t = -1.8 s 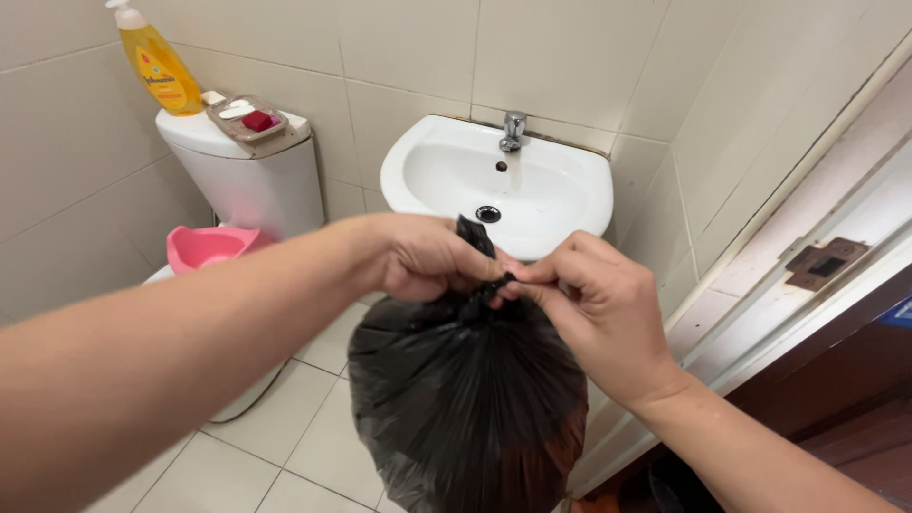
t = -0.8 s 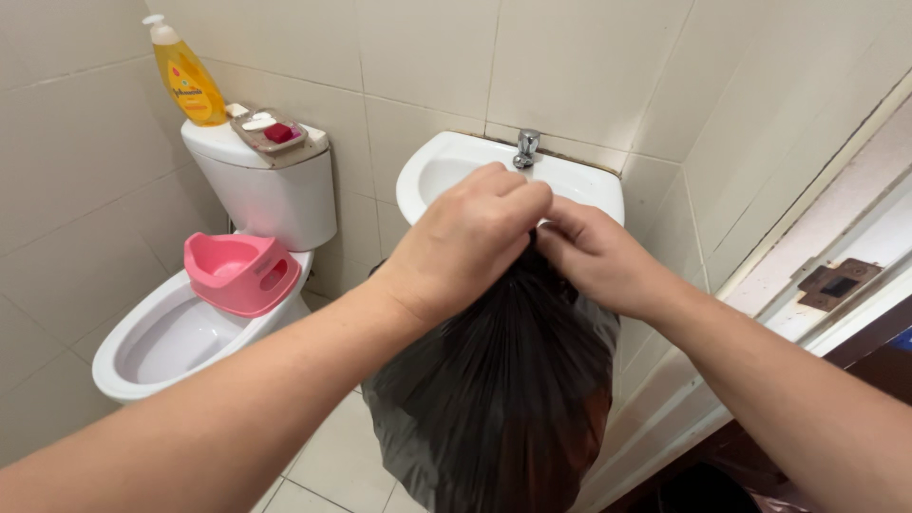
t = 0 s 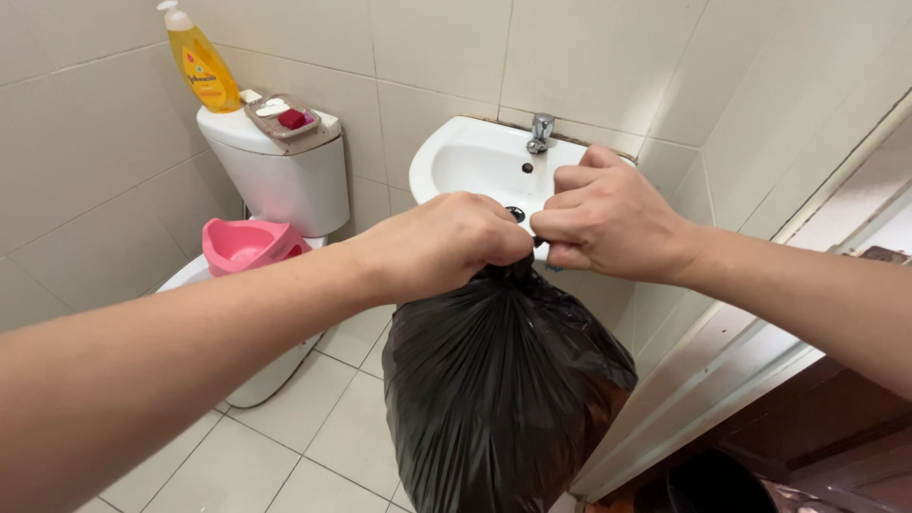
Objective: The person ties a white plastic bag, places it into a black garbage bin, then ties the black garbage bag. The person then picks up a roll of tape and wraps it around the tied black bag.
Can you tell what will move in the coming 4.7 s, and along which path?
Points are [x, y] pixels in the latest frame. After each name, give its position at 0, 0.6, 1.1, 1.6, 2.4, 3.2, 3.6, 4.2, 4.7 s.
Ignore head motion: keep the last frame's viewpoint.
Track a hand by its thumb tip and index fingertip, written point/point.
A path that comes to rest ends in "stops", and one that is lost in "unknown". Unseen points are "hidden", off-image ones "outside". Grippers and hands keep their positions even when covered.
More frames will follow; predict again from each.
filled black garbage bag: [502, 388] [502, 412] [552, 396] [728, 398] outside outside outside outside outside
left hand: [486, 259]/[486, 256] [460, 325]/[458, 306] [546, 352]/[534, 323] [690, 354]/[700, 334] outside outside outside outside outside
right hand: [556, 254]/[572, 239] [535, 290]/[543, 303] [559, 307]/[561, 325] [723, 312]/[725, 339] outside outside outside outside outside

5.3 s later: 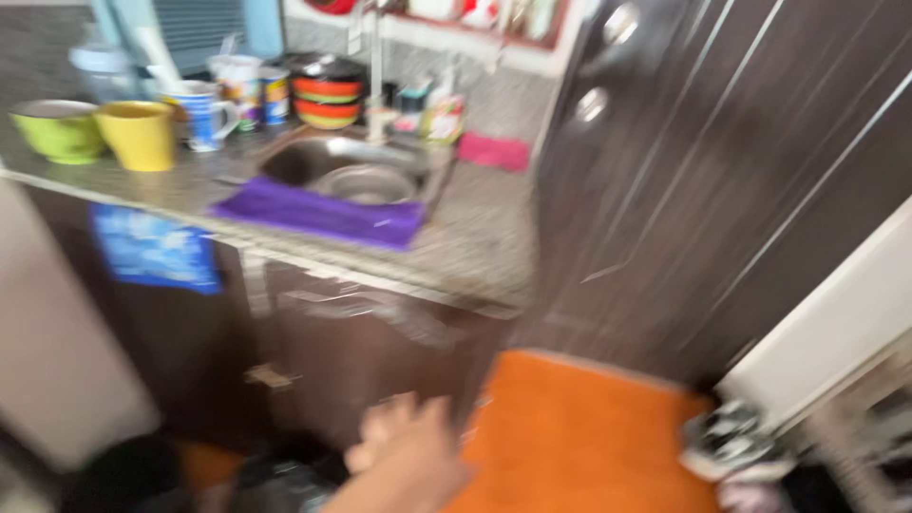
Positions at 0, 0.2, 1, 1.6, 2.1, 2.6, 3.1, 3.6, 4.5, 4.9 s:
roll of black garbage bags: hidden hidden outside outside outside outside [835, 274] [590, 362] [310, 358] [217, 356]
white and green paper wrapper: hidden hidden hidden outside outside outside [835, 269] [594, 365] [307, 342] [210, 341]
left hand: [467, 470]/[439, 407] [571, 413]/[535, 376] [882, 333]/[869, 344] [875, 326]/[865, 337] [898, 324]/[886, 334] outside [836, 254]/[804, 264] [633, 317]/[605, 314] [339, 379]/[315, 390] [256, 361]/[245, 368]
right hand: [787, 265]/[768, 259] [896, 263]/[877, 259] outside outside outside outside [878, 279]/[866, 282] [654, 284]/[618, 305] [323, 250]/[313, 279] [213, 243]/[207, 257]

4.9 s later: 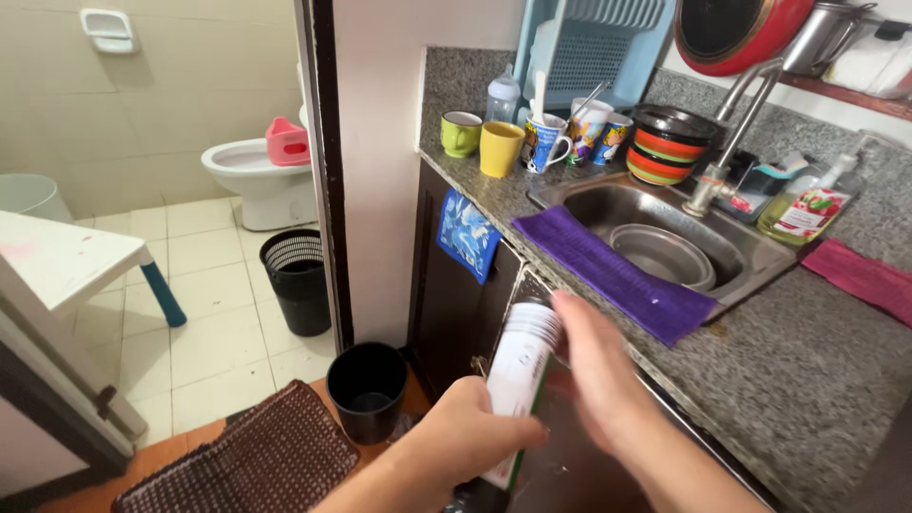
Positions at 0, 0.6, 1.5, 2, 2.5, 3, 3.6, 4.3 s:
roll of black garbage bags: [513, 392] [355, 243] [426, 269] [426, 289] [426, 292] [416, 283] [408, 288] [374, 306]
white and green paper wrapper: [516, 378] [352, 234] [423, 263] [426, 279] [425, 283] [413, 273] [403, 272] [373, 293]
left hand: [546, 426]/[525, 414] [364, 242]/[387, 241] [440, 201]/[414, 208] [451, 225]/[443, 239] [438, 219]/[413, 218] [413, 187]/[400, 218] [399, 205]/[387, 224] [387, 215]/[359, 230]
right hand: [562, 302]/[545, 306] [300, 309]/[308, 325] [386, 317]/[413, 345] [405, 297]/[408, 334] [424, 292]/[419, 340] [382, 316]/[398, 337] [379, 312]/[399, 342] [329, 337]/[341, 350]

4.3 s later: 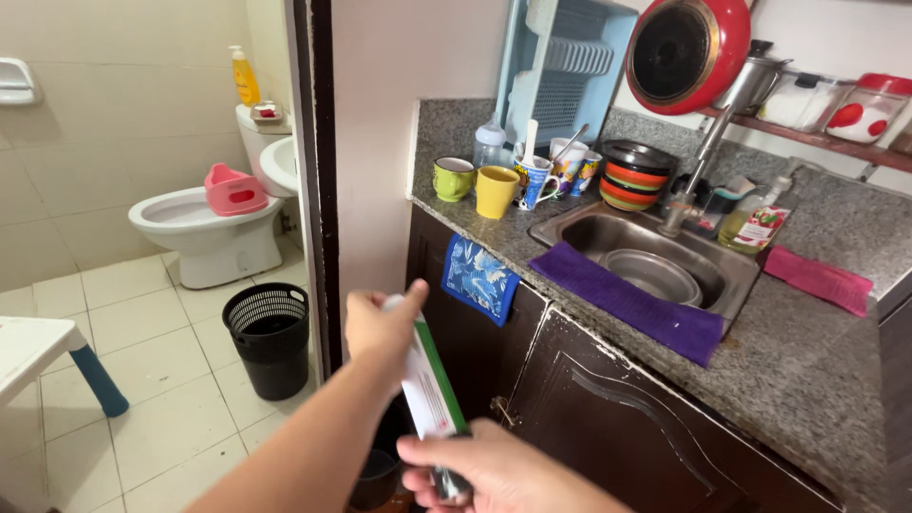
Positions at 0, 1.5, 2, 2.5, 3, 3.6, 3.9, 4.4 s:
roll of black garbage bags: [428, 396] [492, 288] [488, 321] [471, 339] [477, 348] [486, 382] [498, 394] [483, 374]
small white paper strip: hidden [474, 247] [469, 274] [430, 310] [451, 313] [460, 336] [483, 349] hidden
right hand: [403, 452]/[412, 462] [511, 301]/[489, 329] [469, 352]/[465, 343] [498, 310]/[464, 362] [502, 327]/[495, 347] [507, 345]/[508, 337] [517, 357]/[520, 341] [509, 353]/[512, 328]

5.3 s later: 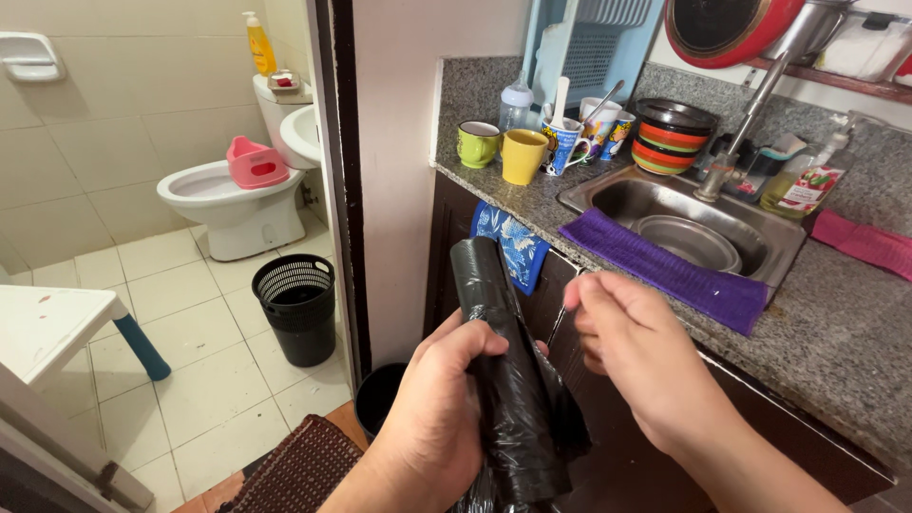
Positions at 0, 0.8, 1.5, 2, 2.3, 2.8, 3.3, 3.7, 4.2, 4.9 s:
roll of black garbage bags: [507, 370] [511, 352] [519, 366] [506, 371] [506, 374] [514, 382] [538, 387] [501, 338] [540, 270] [568, 219]
small white paper strip: hidden hidden hidden [594, 301] [549, 313] [550, 328] [574, 294] [686, 302] [643, 244] [672, 282]
left hand: [495, 337]/[516, 321] [545, 347]/[514, 281] [535, 328]/[521, 292] [505, 311]/[520, 315] [503, 314]/[517, 319] [486, 324]/[488, 316] [544, 341]/[540, 324] [534, 370]/[470, 273] [496, 341]/[504, 284] [545, 264]/[512, 192]
right hand: [584, 285]/[567, 309] [612, 273]/[588, 284] [608, 323]/[625, 329] [591, 274]/[563, 329] [537, 350]/[541, 356] [538, 371]/[534, 376] [552, 315]/[535, 336] [659, 302]/[656, 293] [613, 257]/[599, 242] [690, 252]/[688, 197]

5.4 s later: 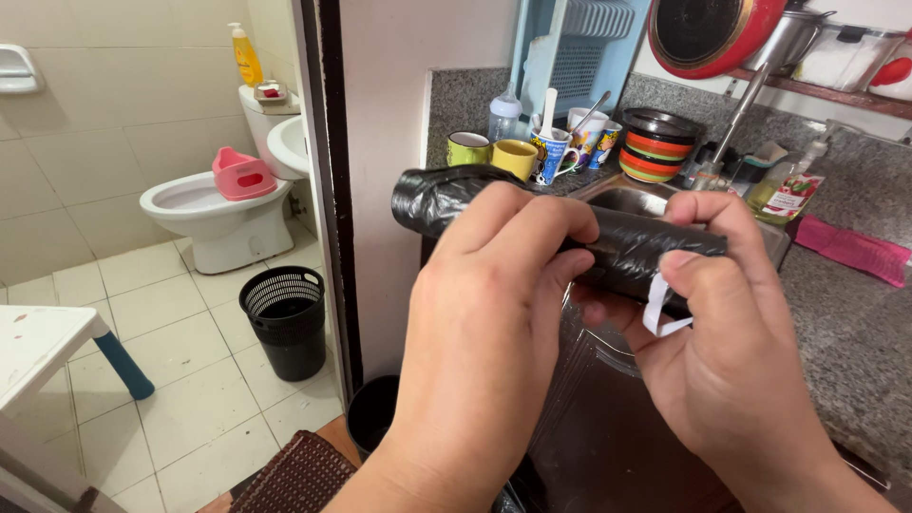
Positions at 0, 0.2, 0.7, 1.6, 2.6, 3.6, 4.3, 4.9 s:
roll of black garbage bags: [570, 235] [569, 242] [570, 245] [561, 264] [550, 272] [535, 248] [542, 253] [544, 267]
small white paper strip: [657, 309] [650, 316] [647, 317] [635, 333] [609, 334] [610, 305] [602, 311] [593, 324]
left hand: [577, 259]/[583, 233] [572, 265]/[581, 245] [570, 269]/[572, 241] [562, 282]/[561, 265] [540, 277]/[540, 262] [518, 250]/[509, 229] [543, 273]/[539, 251] [533, 287]/[540, 257]
right hand: [678, 258]/[668, 216] [667, 266]/[666, 224] [664, 269]/[660, 227] [654, 284]/[649, 245] [625, 288]/[621, 256] [637, 255]/[592, 246] [632, 262]/[610, 246] [618, 276]/[617, 255]

